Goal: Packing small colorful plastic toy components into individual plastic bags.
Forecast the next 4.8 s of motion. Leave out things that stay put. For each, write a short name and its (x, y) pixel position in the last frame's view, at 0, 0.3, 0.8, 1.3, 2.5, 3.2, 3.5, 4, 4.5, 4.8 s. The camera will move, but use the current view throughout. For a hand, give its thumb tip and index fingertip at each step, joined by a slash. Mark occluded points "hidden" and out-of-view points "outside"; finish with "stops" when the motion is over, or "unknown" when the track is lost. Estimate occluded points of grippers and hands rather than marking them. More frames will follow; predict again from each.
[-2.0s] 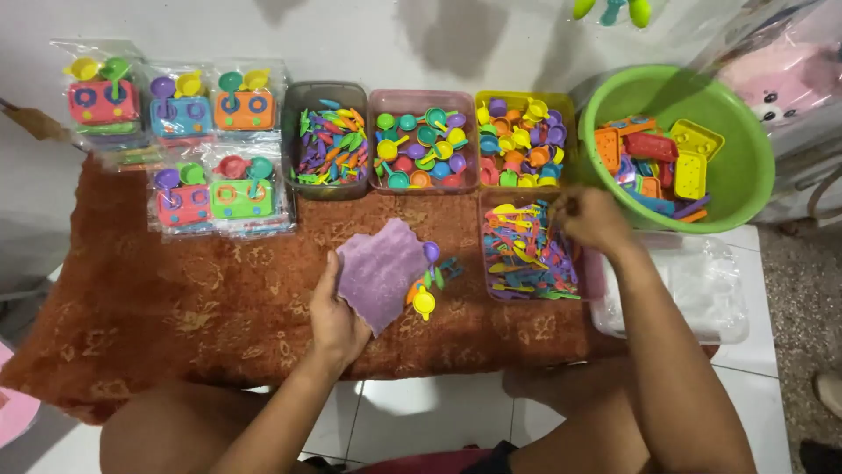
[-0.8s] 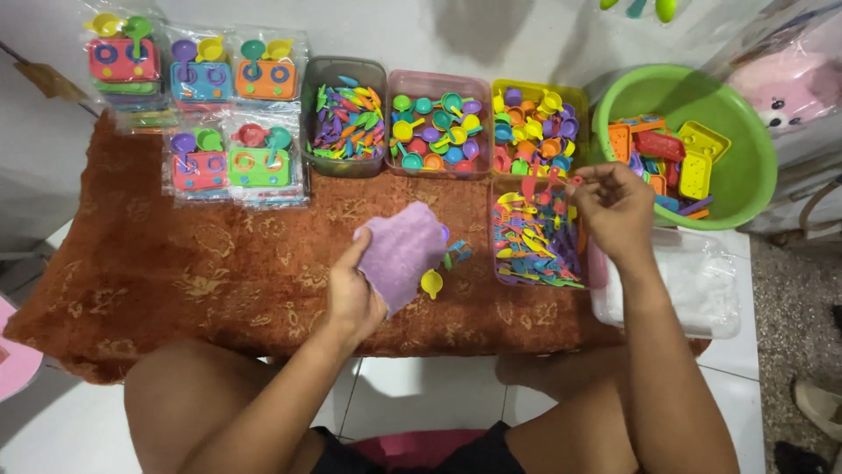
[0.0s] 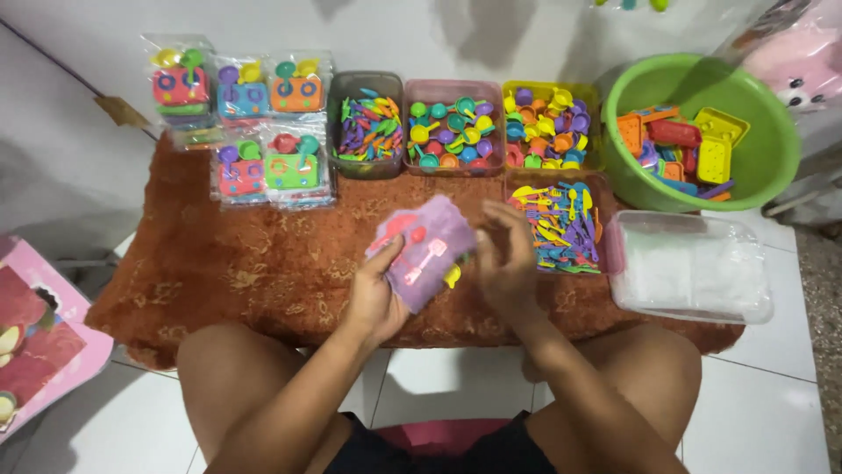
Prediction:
purple and white cloth: (424, 250) (452, 297) (430, 358) (437, 366) (433, 362) (455, 369) (455, 376) (460, 383) (460, 385) (461, 373)
red toy cutlery set: (412, 246) (433, 292) (414, 358) (425, 361) (430, 354) (435, 377) (437, 376) (440, 375) (442, 375) (441, 367)
left hand: (398, 234)/(415, 232) (420, 290)/(435, 272) (411, 361)/(408, 335) (433, 374)/(432, 345) (437, 378)/(435, 360) (432, 368)/(436, 346) (449, 377)/(440, 365) (449, 378)/(445, 372) (449, 376)/(443, 361) (433, 366)/(437, 349)
right hand: (472, 236)/(474, 217) (479, 269)/(479, 253) (473, 366)/(457, 342) (449, 391)/(450, 380) (453, 356)/(452, 348) (445, 366)/(456, 362) (454, 365)/(457, 365) (457, 366)/(455, 367) (452, 367)/(452, 369) (454, 362)/(458, 362)

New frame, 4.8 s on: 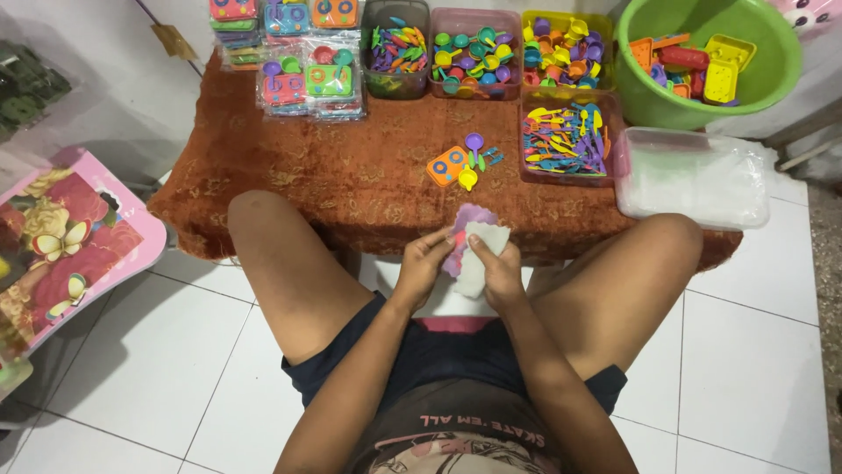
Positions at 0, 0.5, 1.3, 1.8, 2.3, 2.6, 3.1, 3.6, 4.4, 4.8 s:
purple and white cloth: (476, 248) (481, 249) (458, 247) (452, 230) (454, 227) (455, 243) (464, 238) stops
red toy cutlery set: (459, 242) (463, 236) (446, 232) (449, 228) (437, 224) (447, 234) (449, 229) (455, 231) (451, 227) (450, 224)
left hand: (452, 240)/(456, 229) (464, 252)/(459, 236) (438, 232)/(432, 229) (434, 228)/(432, 214) (420, 229)/(422, 220) (443, 235)/(444, 226) (430, 241)/(442, 224) (459, 256)/(458, 237) (460, 245)/(455, 254) (459, 242)/(460, 251)
right hand: (471, 236)/(474, 239) (473, 231)/(477, 235) (494, 232)/(481, 231) (493, 230)/(477, 234) (520, 230)/(494, 231) (468, 242)/(475, 230) (473, 235)/(477, 233) (470, 236)/(474, 239) (462, 243)/(469, 248) (467, 235)/(466, 255)

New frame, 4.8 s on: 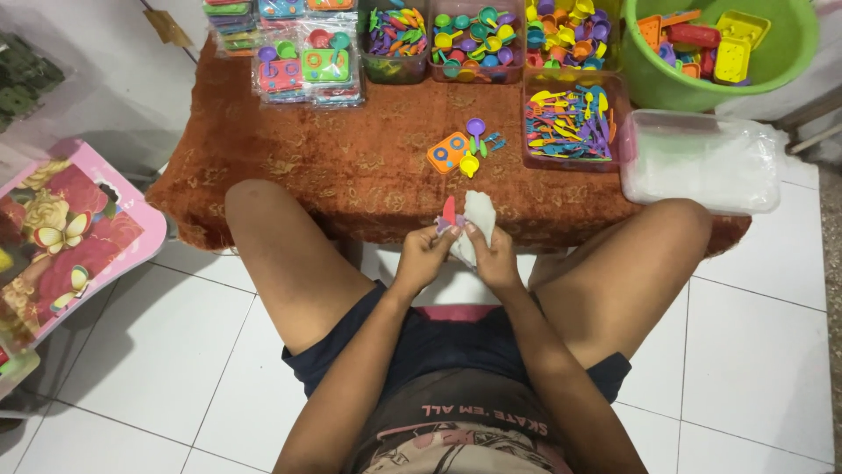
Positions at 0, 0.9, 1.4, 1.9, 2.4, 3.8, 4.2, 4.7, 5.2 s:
left hand: (459, 231)/(461, 240) (458, 232)/(455, 229) (459, 239)/(460, 223) (451, 252)/(452, 213) (458, 236)/(454, 221) (461, 230)/(449, 218) (457, 226)/(448, 217) (451, 228)/(455, 223) (445, 221)/(455, 212)
right hand: (468, 224)/(467, 244) (459, 232)/(466, 237) (464, 226)/(471, 238) (471, 218)/(478, 229) (464, 227)/(469, 238) (469, 223)/(470, 244) (464, 226)/(466, 230) (472, 224)/(478, 232) (485, 232)/(503, 203)

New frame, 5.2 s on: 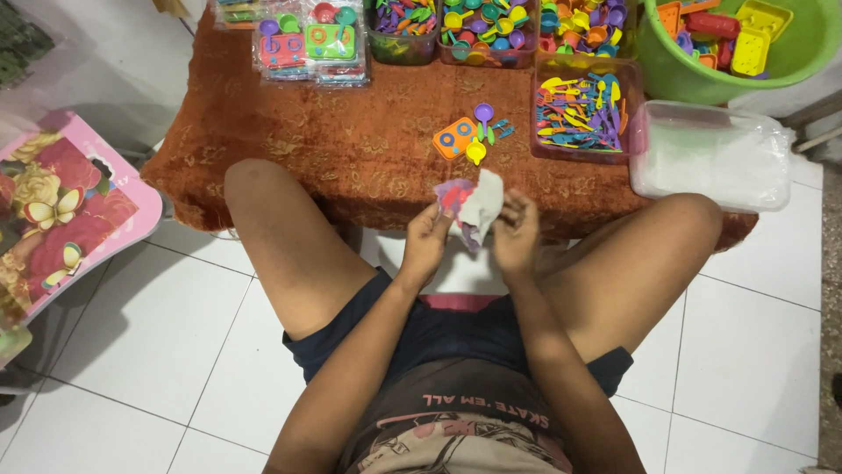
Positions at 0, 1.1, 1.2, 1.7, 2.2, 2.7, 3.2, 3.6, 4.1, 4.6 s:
purple and white cloth: (471, 207) (471, 230) (472, 228) (468, 235) (461, 230) (432, 200) (331, 123) (347, 120) (333, 120) (333, 120)
red toy cutlery set: (458, 200) (478, 227) (479, 227) (481, 239) (480, 238) (487, 163) (503, 129) (503, 129) (503, 129) hidden
clear plastic bag: hidden hidden hidden hidden hidden hidden hidden hidden (664, 120) (472, 135)
left hand: (453, 209)/(464, 201) (467, 221)/(471, 214) (461, 218)/(467, 212) (467, 230)/(464, 212) (464, 230)/(455, 216) (410, 189)/(410, 181) (332, 96)/(328, 85) (382, 125)/(359, 94) (444, 131)/(434, 84) (459, 127)/(460, 109)
right hand: (492, 222)/(511, 192) (487, 210)/(493, 207) (490, 208)/(494, 206) (482, 219)/(487, 216) (480, 219)/(485, 217) (507, 153)/(508, 151) (692, 116)/(693, 112) (687, 170)/(705, 174) (649, 119)/(640, 122) (499, 63)/(495, 92)

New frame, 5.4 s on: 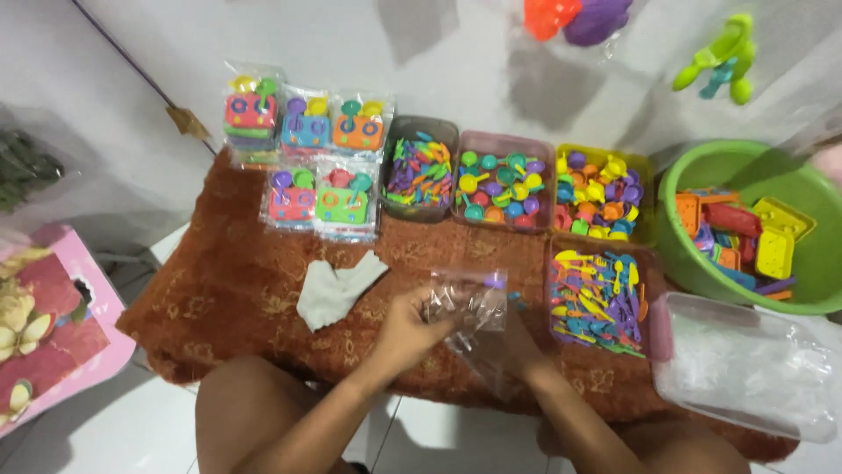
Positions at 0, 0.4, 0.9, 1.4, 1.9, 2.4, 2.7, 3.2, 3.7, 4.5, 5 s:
orange toy stove: (485, 295) (497, 286) (504, 297) (510, 296) (504, 307) (532, 296) (529, 310) (540, 311) (539, 303) (528, 324) (522, 329)
clear plastic bag: (474, 323) (450, 308) (425, 335) (451, 353) (476, 370) (489, 368) (486, 368) (491, 368) stops
left hand: (471, 319)/(463, 298) (451, 314)/(451, 302) (504, 355)/(507, 320) (525, 370)/(502, 294) (496, 341)/(496, 324) (496, 349)/(494, 345) (497, 346)/(494, 342) (501, 351)/(498, 342) (495, 353)/(501, 341) (505, 353)/(505, 342) (505, 355)/(504, 344)
right hand: (454, 335)/(448, 285) (512, 300)/(502, 295) (523, 320)/(510, 316) (524, 326)/(521, 310) (521, 328)/(516, 315) (549, 312)/(548, 297) (553, 317)/(553, 298) (560, 315)/(559, 294) (561, 312)/(568, 288) (547, 318)/(544, 304) (535, 328)/(535, 310)

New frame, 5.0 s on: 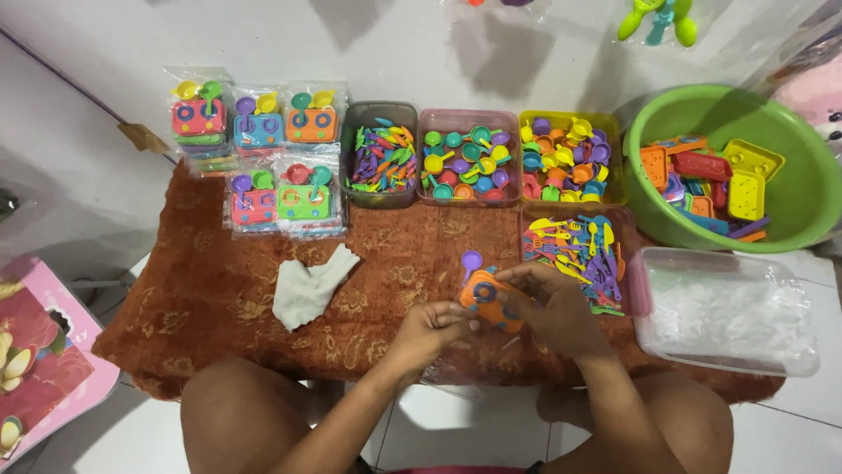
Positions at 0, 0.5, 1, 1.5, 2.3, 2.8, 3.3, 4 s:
orange toy stove: (492, 300) (487, 309) (490, 325) (475, 310) (485, 311) (503, 316) (499, 332) (486, 331)
clear plastic bag: (466, 342) (473, 342) (479, 341) (466, 328) (485, 312) (510, 311) (512, 325) (476, 287)
left hand: (476, 328)/(475, 317) (476, 328)/(484, 318) (478, 325)/(484, 315) (459, 299)/(470, 296) (479, 323)/(470, 277) (479, 360)/(488, 340) (491, 365)/(494, 321) (481, 322)/(484, 312)
right hand: (499, 297)/(499, 279) (497, 310)/(492, 289) (498, 301)/(495, 293) (494, 298)/(487, 292) (500, 287)/(497, 292) (555, 278)/(543, 276) (557, 312)/(540, 310) (523, 285)/(524, 252)

